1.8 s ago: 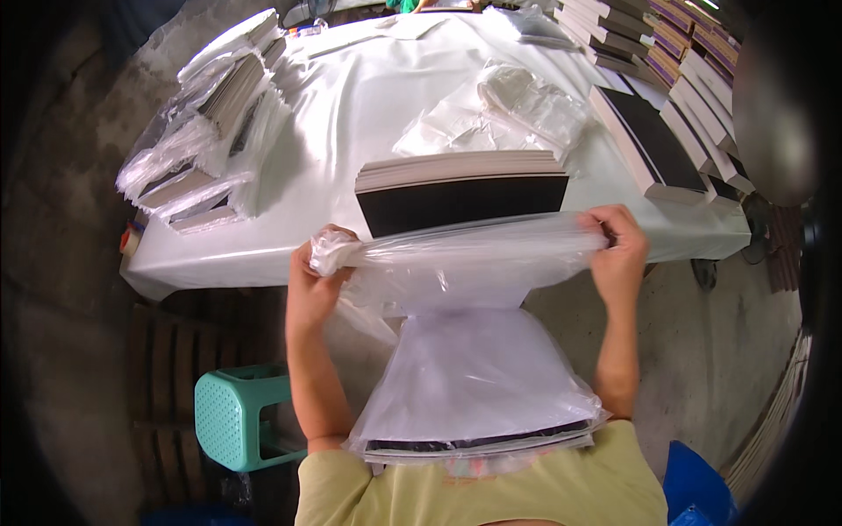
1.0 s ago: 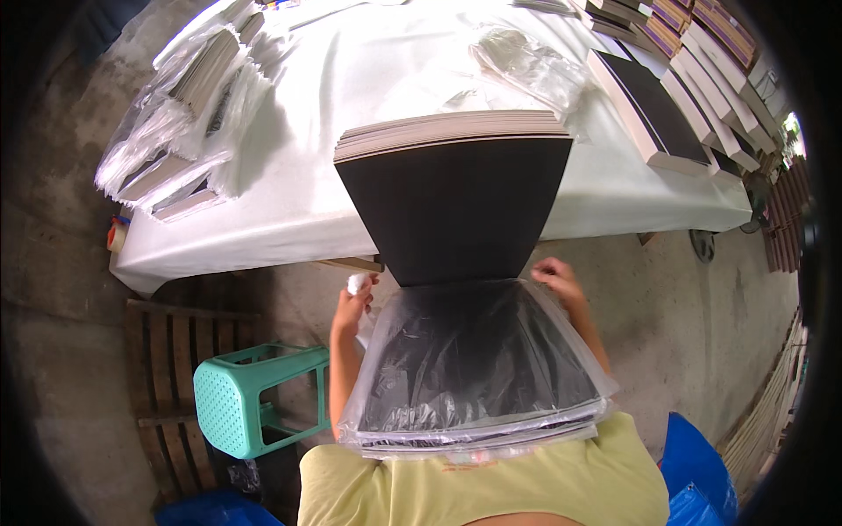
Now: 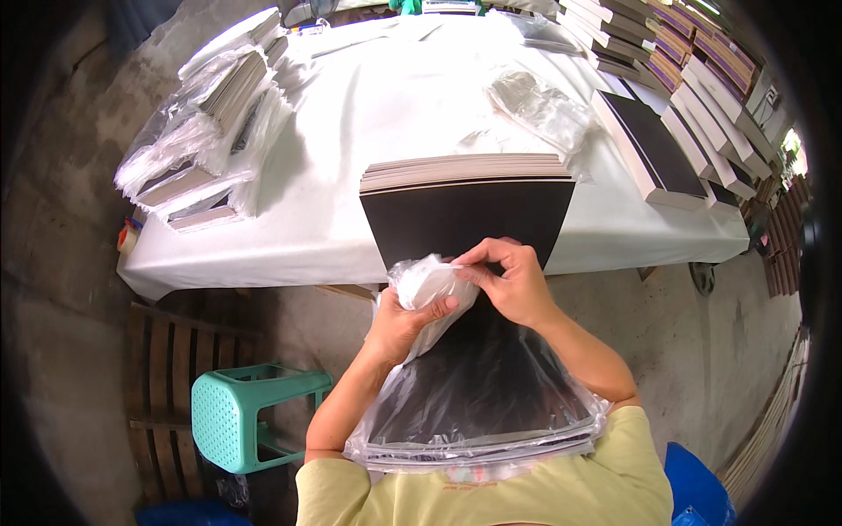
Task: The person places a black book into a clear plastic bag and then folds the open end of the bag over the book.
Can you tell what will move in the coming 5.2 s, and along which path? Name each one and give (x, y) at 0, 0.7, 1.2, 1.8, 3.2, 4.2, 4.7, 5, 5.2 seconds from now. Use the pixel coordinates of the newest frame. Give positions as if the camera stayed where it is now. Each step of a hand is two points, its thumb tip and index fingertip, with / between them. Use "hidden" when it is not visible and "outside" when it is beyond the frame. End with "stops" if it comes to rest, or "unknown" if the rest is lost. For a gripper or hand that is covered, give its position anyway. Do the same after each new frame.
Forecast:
bunch of clear plastic bags: (429, 289) (318, 288) (442, 289) (378, 344) (331, 320) (361, 291) (358, 326) (372, 329) (379, 325)
clear plastic bag: hidden (427, 301) (496, 294) (502, 306) (463, 317) (473, 257) (480, 304) (475, 316) (473, 370)
black and white board: (467, 224) (467, 224) (467, 224) (467, 224) (467, 224) (473, 263) (478, 322) (475, 315) (473, 370)
black and white board: hidden hidden hidden hidden hidden (468, 217) (473, 261) (467, 247) (467, 247)
left hand: (451, 296)/(444, 276) (344, 268)/(331, 269) (487, 315)/(480, 282) (385, 391)/(401, 363) (304, 340)/(329, 274) (357, 278)/(353, 246) (365, 299)/(375, 278) (388, 308)/(391, 292) (398, 321)/(399, 320)
right hand: (463, 268)/(462, 265) (490, 259)/(489, 246) (514, 242)/(509, 255) (609, 203)/(607, 232) (596, 256)/(596, 291) (573, 236)/(588, 215) (599, 287)/(586, 248) (553, 310)/(546, 297) (526, 315)/(527, 314)

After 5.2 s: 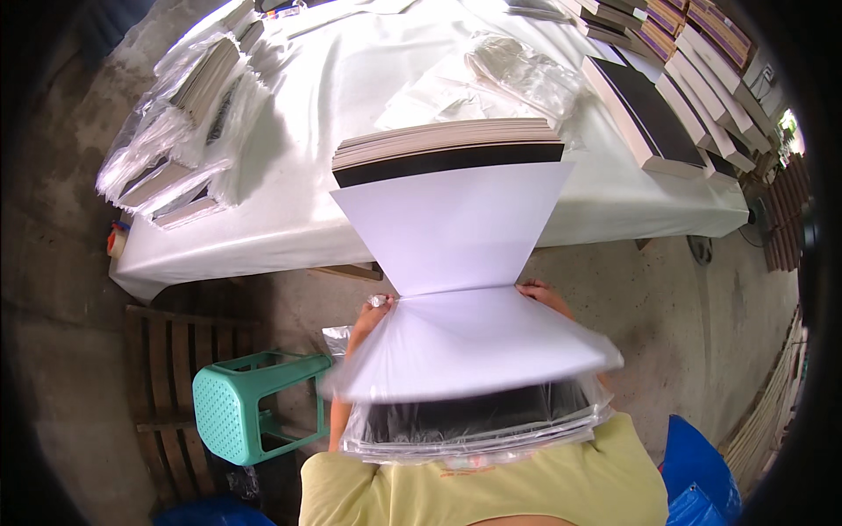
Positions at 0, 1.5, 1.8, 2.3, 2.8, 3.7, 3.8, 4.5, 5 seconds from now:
bunch of clear plastic bags: (374, 305) (380, 267) (327, 275) (432, 289) (307, 282) (316, 298) (338, 291) (351, 275) (379, 301)
clear plastic bag: (471, 347) (470, 382) (470, 382) (470, 382) (470, 382) (470, 382) (470, 382) (470, 382) hidden
clear plastic bag: hidden (435, 282) (434, 288) (487, 278) (425, 310) (437, 290) (460, 278) (476, 291) (465, 361)
black and white board: (471, 347) (470, 379) (470, 379) (470, 379) (470, 379) (470, 379) (470, 379) (470, 379) hidden
black and white board: (454, 230) (454, 230) (454, 230) (454, 230) (454, 230) (454, 230) (454, 230) (475, 300) (465, 358)
left hand: (392, 300)/(394, 298) (410, 258)/(402, 254) (352, 252)/(337, 259) (467, 329)/(470, 284) (273, 295)/(314, 242) (316, 324)/(341, 267) (360, 308)/(365, 258) (379, 285)/(381, 276) (394, 299)/(391, 290)
right hand: (523, 290)/(524, 288) (478, 236)/(466, 196) (496, 233)/(489, 207) (512, 221)/(506, 229) (585, 296)/(540, 277) (555, 319)/(533, 248) (568, 273)/(564, 213) (588, 273)/(578, 235) (533, 287)/(527, 293)

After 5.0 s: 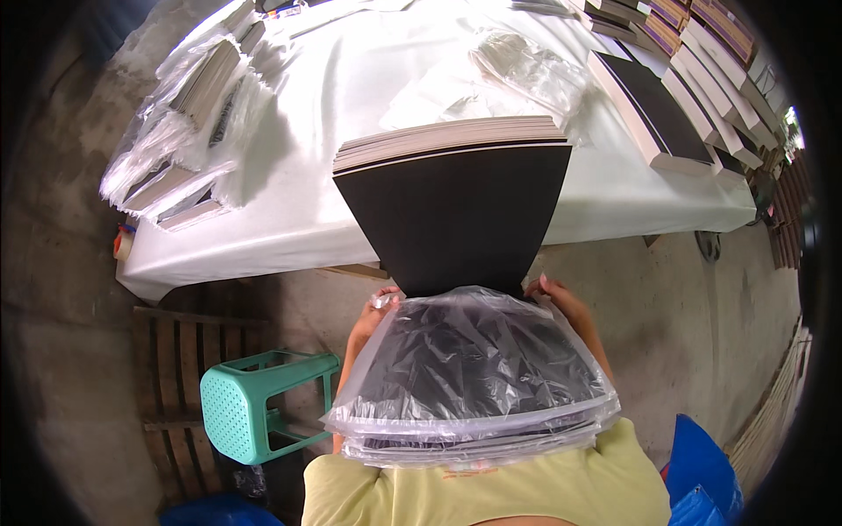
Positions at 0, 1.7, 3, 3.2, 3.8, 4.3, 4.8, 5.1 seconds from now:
bunch of clear plastic bags: (383, 302) (417, 261) (366, 261) (435, 247) (411, 251) (359, 327) (342, 296) (306, 291)
clear plastic bag: (471, 362) (471, 397) stops
clear plastic bag: hidden hidden (455, 283) (492, 248) (477, 270) (509, 292) (468, 301) (439, 327)
black and white board: (471, 359) (471, 395) stops
left hand: (398, 300)/(396, 290) (445, 278)/(440, 255) (419, 311)/(384, 229) (487, 309)/(466, 226) (453, 273)/(444, 245) (378, 397)/(400, 356) (284, 313)/(334, 242) (319, 327)/(358, 286)
right hand: (539, 285)/(534, 291) (453, 254)/(456, 239) (486, 244)/(492, 244) (491, 247)/(513, 241) (500, 231)/(500, 256) (608, 167)/(594, 181) (655, 265)/(547, 230) (569, 364)/(529, 352)

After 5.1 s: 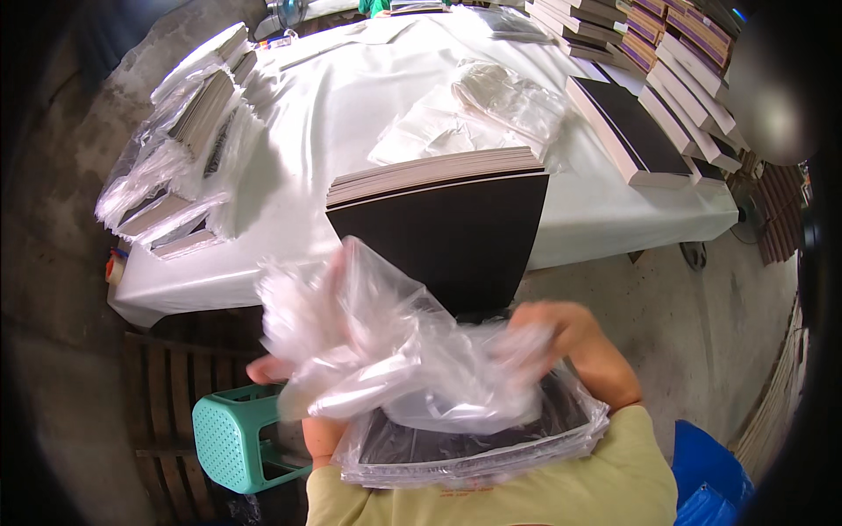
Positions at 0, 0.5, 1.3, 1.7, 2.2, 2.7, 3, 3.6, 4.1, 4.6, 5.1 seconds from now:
bunch of clear plastic bags: (300, 322) (305, 322) (339, 281) (308, 300) (373, 313) (306, 317) (351, 287) (229, 328) (407, 281) (419, 301) (270, 332)
clear plastic bag: (428, 352) (427, 338) (457, 251) (448, 289) (474, 350) (465, 394) stops
clear plastic bag: hidden hidden hidden hidden hidden hidden hidden (418, 303) (460, 307) (473, 322) (437, 336)
black and white board: (445, 237) (445, 237) (446, 266) (441, 309) (474, 350) (465, 392) stops
black and white board: hidden hidden (435, 209) (441, 236) stops
left hand: (313, 356)/(349, 317) (271, 331)/(318, 269) (339, 271)/(324, 240) (324, 318)/(324, 284) (388, 329)/(387, 318) (299, 332)/(322, 294) (373, 304)/(368, 263) (249, 302)/(242, 294) (448, 282)/(435, 262) (462, 361)/(468, 314) (285, 369)/(309, 309)
right hand: (555, 377)/(515, 370) (521, 360)/(483, 305) (559, 234)/(553, 187) (576, 254)/(573, 236) (524, 306)/(522, 300) (503, 317)/(497, 291) (397, 307)/(400, 271) (506, 237)/(505, 224) (472, 258)/(486, 278) (492, 244)/(490, 272) (578, 245)/(545, 261)

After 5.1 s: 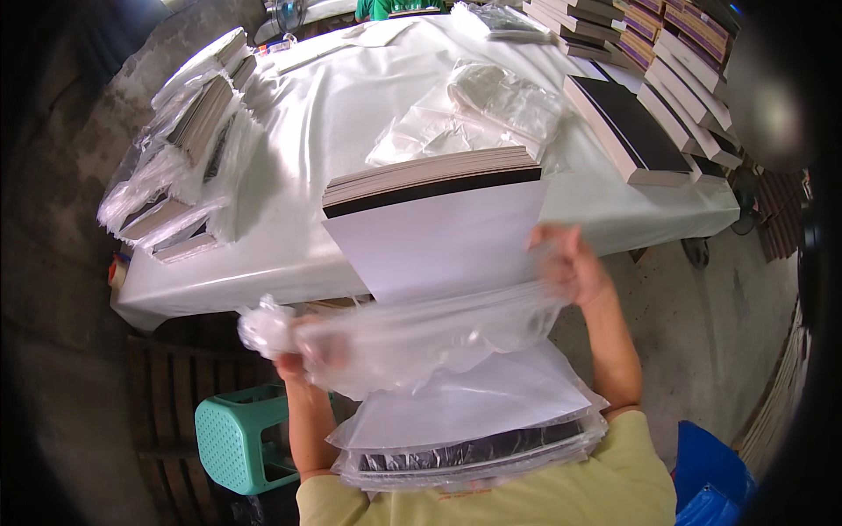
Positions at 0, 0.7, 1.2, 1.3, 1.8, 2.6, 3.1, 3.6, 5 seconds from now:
bunch of clear plastic bags: (270, 329) (312, 330) (303, 305) (305, 277) (294, 278) (367, 322) (324, 314) (387, 303) (384, 284)
clear plastic bag: (434, 335) (510, 320) (456, 302) (438, 279) (437, 273) (462, 392) stops
black and white board: (437, 243) (437, 243) (437, 243) (437, 243) (441, 290) (463, 387) stops
left hand: (284, 366)/(309, 307) (332, 359)/(350, 312) (339, 337)/(328, 288) (331, 289)/(312, 257) (320, 292)/(322, 267) (386, 327)/(384, 319) (309, 297)/(342, 295) (366, 273)/(402, 258) (436, 313)/(406, 240)
right hand: (577, 245)/(544, 261) (609, 249)/(535, 236) (566, 296)/(555, 229) (553, 263)/(544, 214) (561, 233)/(568, 220) (509, 306)/(505, 303) (495, 323)/(488, 301) (418, 272)/(428, 263) (448, 265)/(453, 260)

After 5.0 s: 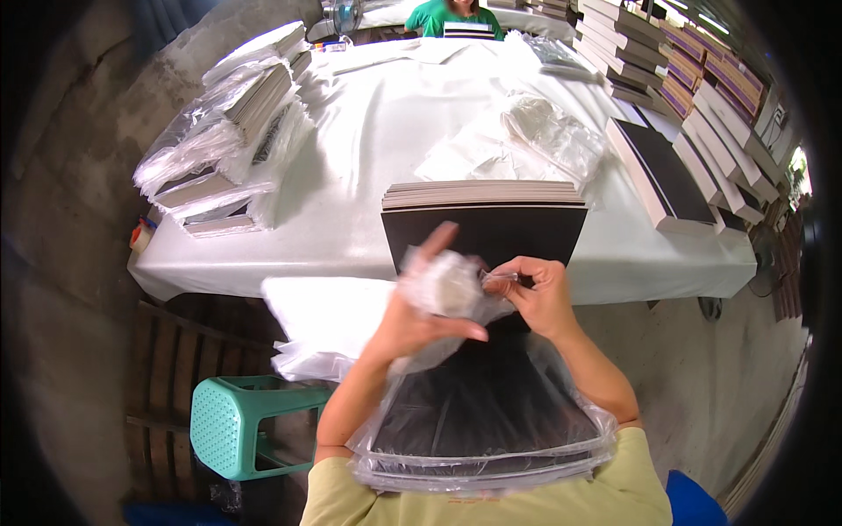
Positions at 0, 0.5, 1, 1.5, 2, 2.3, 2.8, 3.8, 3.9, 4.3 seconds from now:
bunch of clear plastic bags: (428, 292) (428, 295) (442, 316) (378, 351) (382, 333) (379, 324) (341, 329) (318, 326) (338, 323) (375, 327)
clear plastic bag: (495, 292) (487, 291) (507, 308) (491, 359) (541, 340) (467, 339) (458, 323) (478, 329) (481, 343) (502, 346)
black and white board: (489, 239) (489, 239) (489, 239) (489, 239) (489, 239) (489, 239) (489, 239) (498, 319) (496, 332) (519, 337)
black and white board: hidden hidden hidden hidden hidden hidden hidden (473, 297) (478, 312) (478, 268)
left hand: (473, 325)/(453, 254) (473, 289)/(471, 283) (463, 333)/(484, 302) (393, 399)/(421, 345) (401, 382)/(418, 334) (393, 381)/(409, 329) (356, 319)/(377, 281) (358, 335)/(357, 313) (370, 341)/(368, 322) (410, 349)/(407, 294)
right hand: (488, 282)/(492, 278) (498, 271)/(496, 271) (527, 244)/(524, 260) (653, 319)/(600, 302) (659, 288)/(609, 246) (568, 348)/(548, 342) (580, 352)/(537, 301) (595, 292)/(604, 273) (602, 305)/(605, 287) (610, 339)/(608, 321)

